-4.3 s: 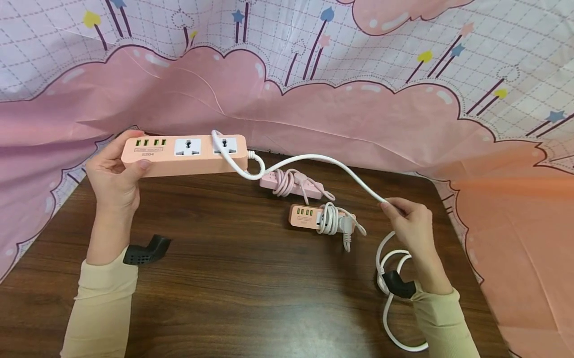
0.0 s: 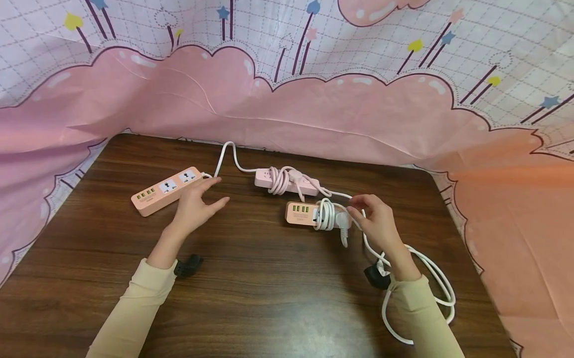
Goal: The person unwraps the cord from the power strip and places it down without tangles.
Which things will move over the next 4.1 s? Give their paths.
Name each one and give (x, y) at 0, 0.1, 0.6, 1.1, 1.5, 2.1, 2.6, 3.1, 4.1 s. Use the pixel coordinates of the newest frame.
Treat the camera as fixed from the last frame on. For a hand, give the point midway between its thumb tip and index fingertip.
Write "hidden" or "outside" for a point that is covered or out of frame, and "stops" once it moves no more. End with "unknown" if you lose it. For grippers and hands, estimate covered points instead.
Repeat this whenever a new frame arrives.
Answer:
peach power strip with white cord: (318, 216) (318, 216) (318, 216) (319, 216) (319, 216) (318, 215) (309, 218) (304, 213) (300, 204)
left hand: (230, 190) (236, 191) (271, 201) (297, 212) (303, 213) (303, 216) (293, 215) (287, 211) (281, 203)
right hand: (353, 205) (352, 206) (348, 210) (346, 213) (345, 213) (349, 211) (345, 205) (332, 202) (327, 203)

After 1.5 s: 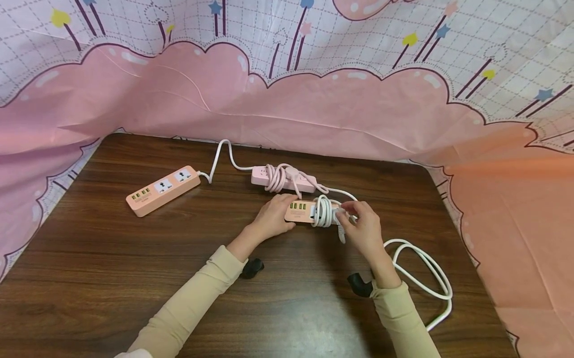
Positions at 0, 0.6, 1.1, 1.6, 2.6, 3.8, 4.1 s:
peach power strip with white cord: (317, 213) (316, 212) (306, 215) (301, 211) (296, 202) (282, 188) (278, 183)
left hand: (300, 210) (300, 213) (290, 213) (284, 209) (277, 200) (260, 189) (253, 183)
right hand: (342, 210) (346, 208) (342, 201) (329, 199) (324, 200) (335, 197) (339, 206)

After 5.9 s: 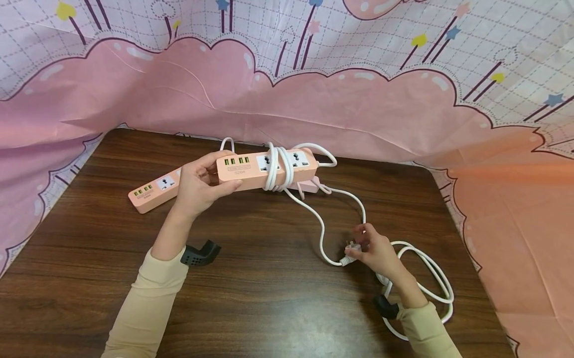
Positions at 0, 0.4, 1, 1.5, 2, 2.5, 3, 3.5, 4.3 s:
peach power strip with white cord: (267, 168) (271, 171) (278, 178) (272, 178) (266, 170) (267, 182) (250, 168) (232, 157) (241, 162)
left hand: (241, 170) (244, 172) (250, 177) (245, 178) (241, 171) (241, 180) (227, 169) (209, 160) (217, 163)
right hand: (352, 242) (348, 243) (299, 209) (344, 200) (341, 223) (392, 182) (428, 201) (429, 212) (405, 238)

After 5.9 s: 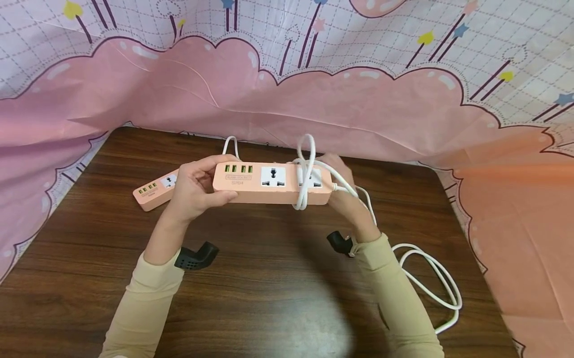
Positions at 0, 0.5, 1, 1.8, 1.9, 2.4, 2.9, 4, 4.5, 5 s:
peach power strip with white cord: (274, 183) (256, 171) (252, 183) (155, 188) (151, 195) (152, 216) (153, 226) stops
left hand: (243, 179) (231, 171) (224, 180) (137, 190) (132, 196) (135, 215) (134, 230) (156, 211) (199, 194) (242, 182)
right hand: (315, 169) (345, 200) (427, 161) (516, 195) (508, 200) (461, 223) (435, 231) (416, 212) (378, 198) (340, 189)

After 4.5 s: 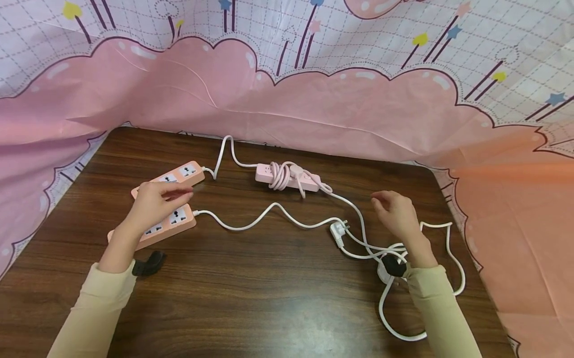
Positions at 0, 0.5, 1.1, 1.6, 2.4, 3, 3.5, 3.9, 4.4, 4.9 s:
pink power strip with pink cord: (288, 177) (288, 177) (287, 176) (287, 177) (287, 180) (287, 174) (292, 176) (295, 184) (296, 188) (297, 190)
left hand: (197, 193) (240, 181) (262, 171) (269, 171) (275, 181) (274, 175) (277, 177) (280, 183) (281, 188) (283, 191)
right hand: (375, 197) (337, 188) (316, 176) (312, 174) (317, 176) (326, 166) (318, 167) (313, 175) (314, 183) (314, 192)

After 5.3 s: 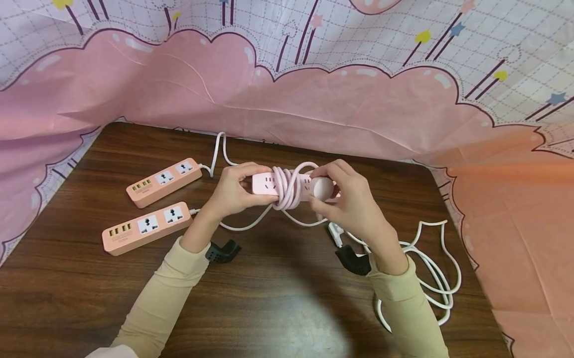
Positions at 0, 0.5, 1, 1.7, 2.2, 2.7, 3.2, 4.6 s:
pink power strip with pink cord: (294, 186) (284, 172) (285, 179) (269, 152) (284, 177) (281, 182) (269, 169) (284, 162)
left hand: (277, 186) (261, 175) (262, 179) (248, 160) (260, 177) (259, 182) (249, 172) (258, 165)
right hand: (318, 190) (339, 201) (388, 168) (379, 221) (386, 175) (468, 167) (515, 201) (387, 232)

